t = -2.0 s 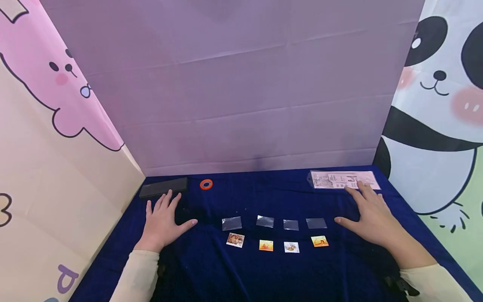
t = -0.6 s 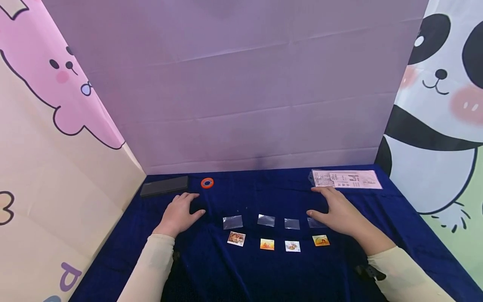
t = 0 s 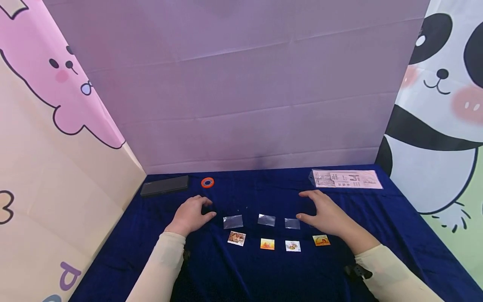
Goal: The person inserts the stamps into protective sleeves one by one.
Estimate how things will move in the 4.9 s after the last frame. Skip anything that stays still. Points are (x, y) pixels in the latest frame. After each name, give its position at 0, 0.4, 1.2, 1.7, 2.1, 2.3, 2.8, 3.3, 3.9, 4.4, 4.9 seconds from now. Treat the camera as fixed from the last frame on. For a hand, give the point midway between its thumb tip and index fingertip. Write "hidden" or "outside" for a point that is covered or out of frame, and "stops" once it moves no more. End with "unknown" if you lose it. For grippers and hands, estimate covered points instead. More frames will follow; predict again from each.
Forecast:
clear plastic sleeve: (233, 221) (233, 221) (232, 221) (222, 215) (210, 209) (208, 205) (199, 201) (194, 202) (195, 203) (195, 203) (197, 197)
brown picture stamp: (237, 238) (237, 238) (237, 238) (237, 238) (237, 238) (237, 238) (237, 238) (237, 238) (236, 238) (236, 234) (244, 220)
left hand: (224, 207) (230, 210) (233, 219) (224, 214) (213, 206) (211, 203) (204, 201) (201, 202) (202, 203) (202, 203) (204, 196)
right hand: (305, 202) (299, 203) (286, 205) (281, 204) (272, 207) (266, 209) (255, 220) (248, 230) (247, 235) (249, 232) (258, 218)

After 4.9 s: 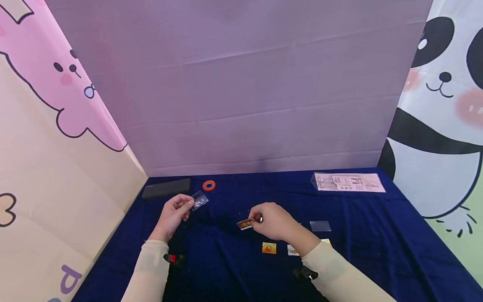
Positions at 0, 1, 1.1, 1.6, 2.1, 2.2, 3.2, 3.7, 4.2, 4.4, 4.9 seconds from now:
clear plastic sleeve: (198, 200) (214, 180) (217, 180) (233, 181) (241, 182) (242, 183) (249, 188) stops
brown picture stamp: (245, 224) (268, 194) (269, 192) (274, 187) (276, 183) (275, 182) (273, 181) (270, 184) (268, 188) stops
left hand: (205, 199) (218, 177) (221, 176) (235, 179) (242, 181) (243, 181) (251, 186) (251, 185) (250, 184) (250, 184) (254, 186)
right hand: (259, 221) (283, 193) (284, 191) (288, 186) (290, 183) (290, 183) (289, 182) (286, 185) (282, 189) stops

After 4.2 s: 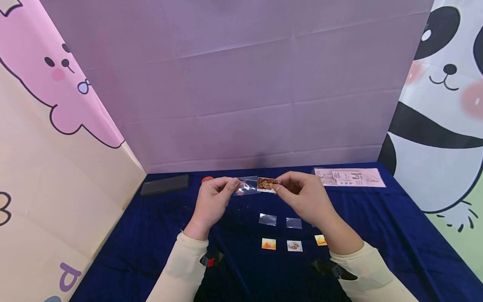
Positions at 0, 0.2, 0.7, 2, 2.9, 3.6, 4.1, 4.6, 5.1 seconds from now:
clear plastic sleeve: (247, 185) (247, 185) (250, 187) (253, 188) (256, 187) (258, 188) (258, 190) stops
brown picture stamp: (267, 185) (266, 186) (265, 187) (259, 189) (261, 187) (260, 189) (260, 191) (258, 192) (257, 195)
left hand: (249, 181) (249, 181) (253, 183) (255, 184) (255, 186) (257, 186) stops

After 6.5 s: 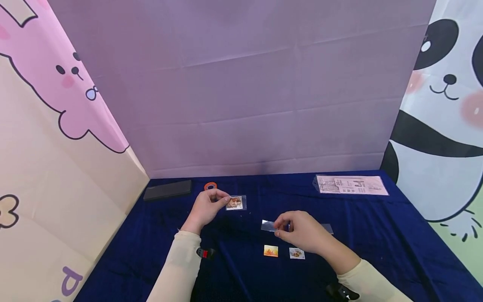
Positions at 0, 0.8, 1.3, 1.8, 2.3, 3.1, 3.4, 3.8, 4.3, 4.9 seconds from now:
clear plastic sleeve: (236, 202) (239, 217) (239, 220) stops
brown picture stamp: (234, 203) (237, 217) (237, 221) stops
yellow-orange stamp: (271, 251) (271, 251) (271, 251) (271, 251) (270, 250) (274, 233) (281, 222) (293, 207) (301, 201) (300, 203)
left hand: (240, 197) (242, 211) (242, 215) (241, 216) (242, 216) (245, 211) (252, 210) (264, 214) (277, 222) (278, 225)
right hand: (282, 228) (280, 241) (281, 245) (282, 248) (283, 248) (285, 230) (291, 219) (301, 202) (310, 196) (309, 196)

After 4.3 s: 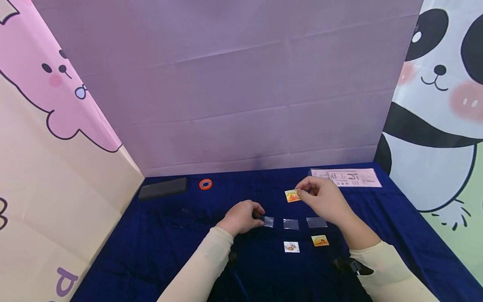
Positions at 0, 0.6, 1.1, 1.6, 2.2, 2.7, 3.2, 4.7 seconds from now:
clear plastic sleeve: (266, 221) (266, 223) (263, 212) (250, 190) (249, 185) (250, 186) (252, 189) (254, 193)
yellow-orange stamp: (292, 195) (291, 197) (291, 196) (285, 197) (273, 186) (275, 186) (273, 185) (267, 194)
left hand: (272, 217) (273, 219) (268, 210) (255, 187) (252, 183) (253, 185) (256, 185) (260, 189)
right hand: (303, 190) (302, 190) (302, 190) (296, 191) (287, 181) (289, 180) (288, 181) (281, 189)

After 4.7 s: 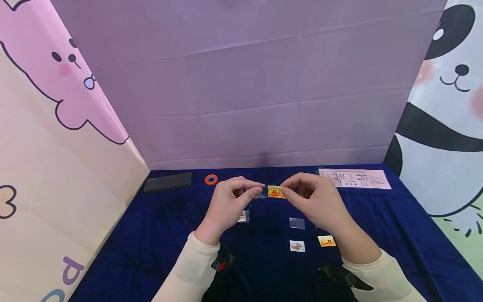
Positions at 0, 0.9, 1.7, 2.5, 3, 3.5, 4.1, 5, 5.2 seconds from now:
clear plastic sleeve: (264, 191) (267, 187) (269, 190) (270, 192) (271, 191) (270, 194) (270, 200) (272, 214) (271, 215)
yellow-orange stamp: (277, 192) (272, 189) (272, 191) (271, 193) (270, 192) (268, 194) (269, 200) (271, 214) (270, 215)
left hand: (270, 187) (266, 184) (270, 186) (272, 187) (270, 187) (271, 187) (273, 193) (274, 205) (274, 207)
right hand: (291, 188) (289, 185) (290, 188) (290, 190) (288, 187) (304, 197) (313, 216) (309, 240) (309, 240)

